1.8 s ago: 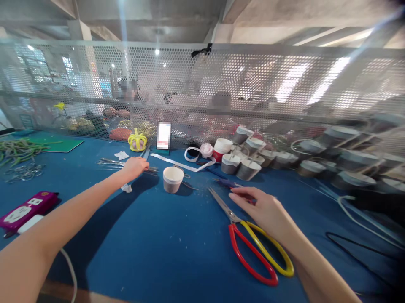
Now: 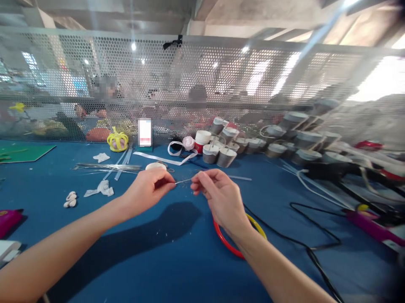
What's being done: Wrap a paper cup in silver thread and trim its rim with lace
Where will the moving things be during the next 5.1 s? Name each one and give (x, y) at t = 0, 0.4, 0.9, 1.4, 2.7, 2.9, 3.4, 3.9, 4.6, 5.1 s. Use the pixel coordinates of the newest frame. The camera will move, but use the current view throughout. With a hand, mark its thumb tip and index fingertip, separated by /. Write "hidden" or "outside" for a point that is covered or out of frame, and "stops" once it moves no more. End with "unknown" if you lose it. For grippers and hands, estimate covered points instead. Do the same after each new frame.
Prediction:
thin silver wire strand: (184, 181) (191, 178) (199, 173) (197, 165) (183, 239) (184, 241) (183, 237) (189, 237) (172, 193) (171, 194)
left hand: (175, 184)/(174, 188) (175, 191)/(171, 193) (175, 187)/(179, 179) (153, 160)/(163, 160) (188, 201)/(181, 210) (184, 195)/(178, 198) (182, 191)/(178, 195) (183, 190)/(177, 194) (166, 168)/(160, 174) (166, 172)/(162, 176)
right hand: (199, 172)/(200, 178) (218, 160)/(217, 163) (219, 157)/(220, 159) (220, 158)/(221, 158) (181, 188)/(181, 191) (180, 193)/(180, 198) (176, 198)/(175, 204) (174, 198)/(177, 202) (170, 204)/(167, 207) (174, 202)/(169, 200)

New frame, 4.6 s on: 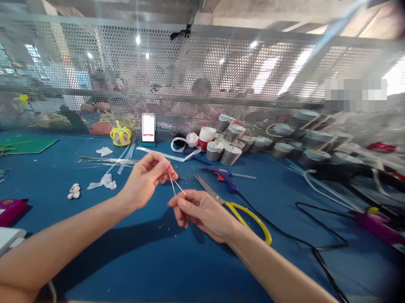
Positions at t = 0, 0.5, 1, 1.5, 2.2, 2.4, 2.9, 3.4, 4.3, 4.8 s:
thin silver wire strand: (177, 188) (175, 189) (174, 184) (172, 183) (173, 180) (173, 181) (173, 179) (177, 185) (187, 195) (188, 197)
left hand: (172, 162)/(166, 168) (172, 167)/(167, 170) (168, 159)/(163, 164) (163, 157)/(160, 161) (156, 151)/(154, 154) (155, 150)/(153, 153) (154, 147)/(150, 151) (173, 173)/(179, 158) (180, 195)/(183, 205) (181, 197)/(183, 208)
right hand: (175, 199)/(172, 202) (178, 197)/(173, 195) (180, 197)/(175, 200) (177, 199)/(173, 197) (174, 192)/(175, 193) (173, 191)/(177, 197) (176, 189)/(179, 196) (181, 192)/(185, 200) (182, 145)/(183, 142) unknown

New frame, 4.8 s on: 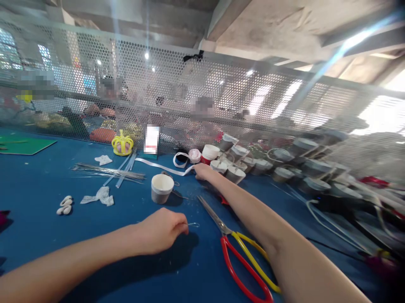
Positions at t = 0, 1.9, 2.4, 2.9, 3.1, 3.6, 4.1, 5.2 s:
thin silver wire strand: (193, 225) hidden hidden hidden hidden hidden hidden (195, 213)
dark blue-handled pliers: hidden (192, 206) (199, 215) (200, 209) (197, 204) (209, 194) (210, 203) (209, 226)
silver-wrapped paper cup with lace rim: (218, 167) (218, 167) (224, 166) (211, 171) (211, 174) (208, 182) stops
left hand: (185, 225)/(186, 237) (198, 237)/(183, 242) (198, 241)/(182, 247) (194, 235)/(179, 242) (191, 227)/(179, 234) (196, 217)/(188, 216) (202, 221)/(185, 227) (196, 216)/(199, 230)

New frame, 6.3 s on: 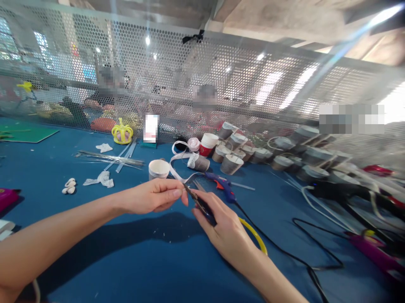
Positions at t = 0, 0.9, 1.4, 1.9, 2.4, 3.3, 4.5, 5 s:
thin silver wire strand: (185, 187) (182, 184) (183, 187) (184, 185) hidden hidden (178, 169) (180, 176)
dark blue-handled pliers: (201, 204) (199, 202) (199, 204) (197, 201) (178, 187) (182, 193) (200, 188) (197, 194)
silver-wrapped paper cup with lace rim: (199, 162) (199, 162) (199, 162) (199, 162) (199, 162) (211, 155) stops
left hand: (186, 191)/(184, 206) (184, 186)/(181, 197) (184, 188)/(180, 202) (184, 185)/(181, 197) (187, 187)/(180, 195) (186, 190)/(180, 200) (174, 171)/(176, 181) (177, 178)/(178, 185)
right hand: (193, 207)/(189, 193) (193, 206)/(189, 192) (191, 209)/(188, 194) (190, 207)/(187, 194) (191, 177)/(180, 177) (209, 158)/(213, 154) (192, 195)/(190, 187) (190, 202)/(189, 189)

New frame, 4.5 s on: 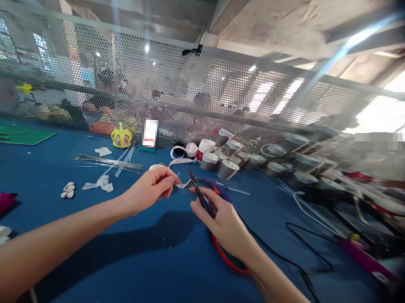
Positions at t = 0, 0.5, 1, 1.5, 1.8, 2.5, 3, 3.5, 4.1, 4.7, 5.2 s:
thin silver wire strand: (179, 175) (181, 181) (181, 182) (180, 184) (180, 184) (144, 208) (140, 211) (155, 211) (163, 214) (166, 222) (155, 261)
dark blue-handled pliers: (200, 194) (197, 199) (195, 199) (195, 200) (196, 200) (193, 203) (191, 204) (193, 202) (193, 204) (193, 206) (196, 216)
left hand: (176, 177)/(178, 186) (178, 183)/(179, 190) (178, 184)/(184, 188) (178, 187)/(180, 195) (178, 187)/(181, 192) (164, 191)/(172, 194) (161, 193)/(165, 194) (172, 190)/(173, 192) (173, 194)/(175, 196) (174, 196)/(175, 199) (180, 213)/(174, 213)
right hand: (193, 200)/(190, 192) (190, 207)/(189, 194) (190, 208)/(190, 193) (189, 210)/(190, 194) (190, 209)/(189, 197) (188, 211)/(185, 206) (187, 211)/(184, 206) (189, 209)/(186, 205) (188, 211)/(184, 205) (189, 213)/(183, 203) (190, 222)/(180, 210)

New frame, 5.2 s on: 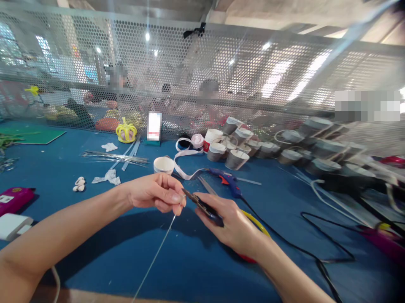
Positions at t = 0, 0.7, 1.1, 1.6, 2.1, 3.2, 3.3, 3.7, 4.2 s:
thin silver wire strand: (159, 247) (164, 223) (177, 218) (158, 198) (180, 178) (161, 211) (162, 210) (168, 206) (166, 209)
dark blue-handled pliers: (202, 206) (202, 193) (203, 188) (206, 186) (203, 190) (201, 194) (199, 193) (203, 187) (201, 193)
left hand: (184, 202)/(178, 203) (186, 175)/(184, 184) (185, 179)/(184, 173) (181, 168)/(182, 185) (187, 170)/(183, 182) (186, 171)/(180, 178) (186, 173)/(181, 178) (181, 177)/(184, 174) (187, 172)/(185, 184)
right hand: (196, 212)/(186, 200) (197, 198)/(191, 190) (197, 197)/(192, 194) (200, 192)/(195, 187) (198, 196)/(193, 187) (191, 198)/(188, 189) (191, 199)/(188, 191) (196, 195)/(191, 194) (194, 195)/(190, 191)

